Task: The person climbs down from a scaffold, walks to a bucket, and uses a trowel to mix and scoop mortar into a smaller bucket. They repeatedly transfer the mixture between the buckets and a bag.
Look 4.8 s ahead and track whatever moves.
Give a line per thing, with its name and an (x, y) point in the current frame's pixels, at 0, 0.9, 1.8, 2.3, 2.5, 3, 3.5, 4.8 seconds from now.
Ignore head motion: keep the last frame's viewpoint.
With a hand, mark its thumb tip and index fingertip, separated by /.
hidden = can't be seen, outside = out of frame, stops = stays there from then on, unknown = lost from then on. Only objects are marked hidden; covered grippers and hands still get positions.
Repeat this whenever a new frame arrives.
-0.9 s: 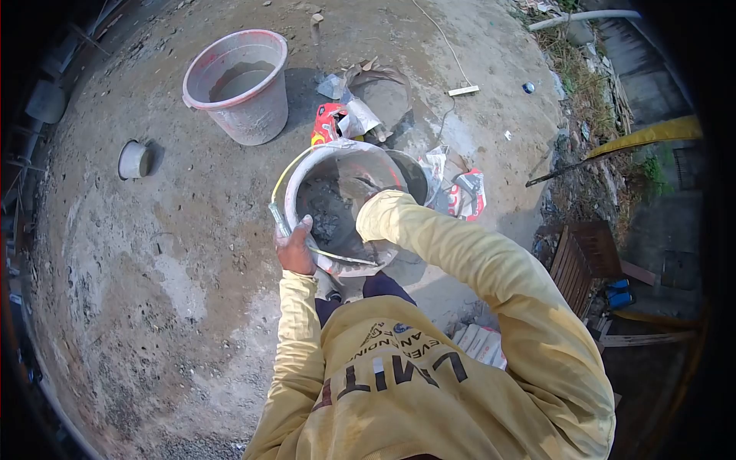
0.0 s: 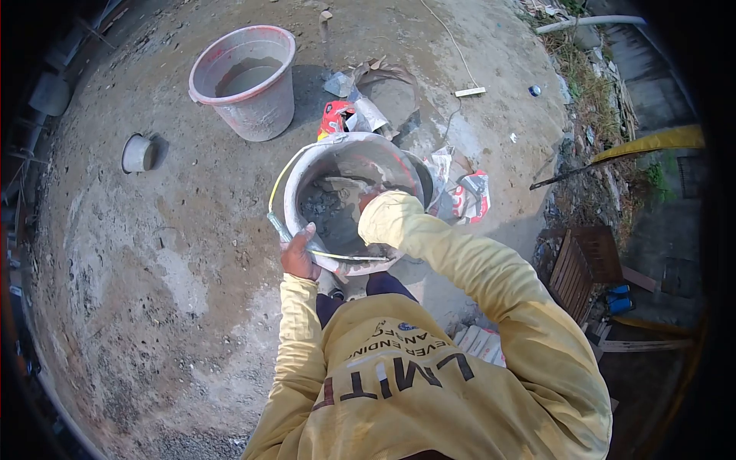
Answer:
mortar-coated bucket with yellow wire handle: (352, 204) (349, 203) (347, 212) (336, 211) (331, 208) (318, 211) (305, 224) (286, 230)
metal mortar trowel: (351, 187) (360, 224) (364, 196) (362, 200) (363, 191) (374, 196) (393, 215) (376, 235)
left hand: (307, 228)/(306, 218) (301, 222)/(299, 215) (302, 226)/(298, 217) (286, 227)/(280, 212) (282, 227)/(277, 214) (258, 227)/(262, 211) (232, 238)/(245, 213) (237, 256)/(237, 235)
right hand: (375, 237)/(377, 227) (382, 253)/(383, 239) (381, 238)/(377, 212) (406, 232)/(396, 200) (409, 237)/(402, 205) (415, 226)/(415, 209) (431, 225)/(423, 205) (431, 256)/(422, 228)

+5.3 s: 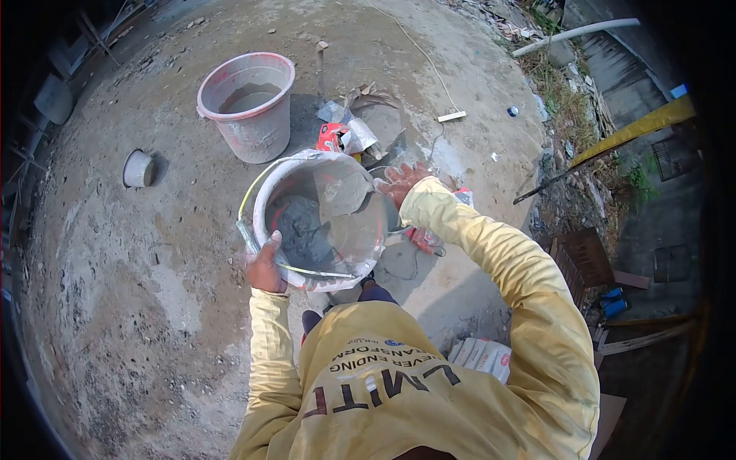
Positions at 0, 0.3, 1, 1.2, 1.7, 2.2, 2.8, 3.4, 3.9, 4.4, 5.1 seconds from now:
mortar-coated bucket with yellow wire handle: (319, 222) (338, 219) (392, 203) (395, 204) (372, 232) (365, 245) (361, 247) (357, 244) (355, 247) (377, 236) (389, 228)
metal mortar trowel: (353, 190) (344, 209) (417, 205) (448, 210) (437, 241) (434, 234) (429, 230) (431, 231) (431, 234) (438, 235) (471, 228)
left hand: (272, 237)/(268, 230) (292, 233)/(289, 225) (361, 203)/(355, 200) (371, 201)/(366, 204) (369, 233)/(358, 237) (367, 245)/(357, 250) (358, 243)/(357, 251) (360, 233)/(355, 249) (356, 238)/(351, 252) (380, 228)/(368, 234) (380, 229)/(374, 239)
right hand: (396, 203)/(382, 187) (379, 231)/(379, 215) (427, 237)/(428, 226) (448, 238)/(451, 232) (432, 242)/(435, 241) (430, 235)/(430, 237) (420, 230)/(421, 234) (424, 230)/(426, 236) (427, 242)/(432, 243) (437, 248)/(442, 247) (466, 241)/(471, 242)

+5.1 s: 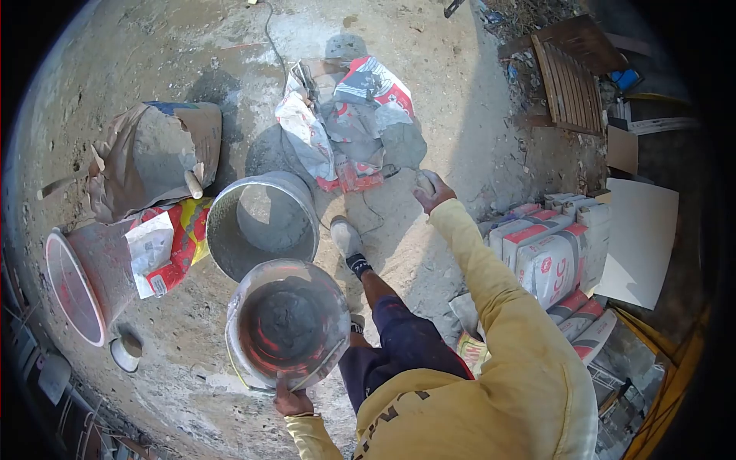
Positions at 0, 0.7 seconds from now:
mortar-coated bucket with yellow wire handle: (287, 323) (261, 323)
metal mortar trowel: (408, 154) (281, 293)
left hand: (277, 376)/(284, 368) (253, 384)/(250, 370)
right hand: (413, 193)/(423, 176) (351, 312)/(336, 290)

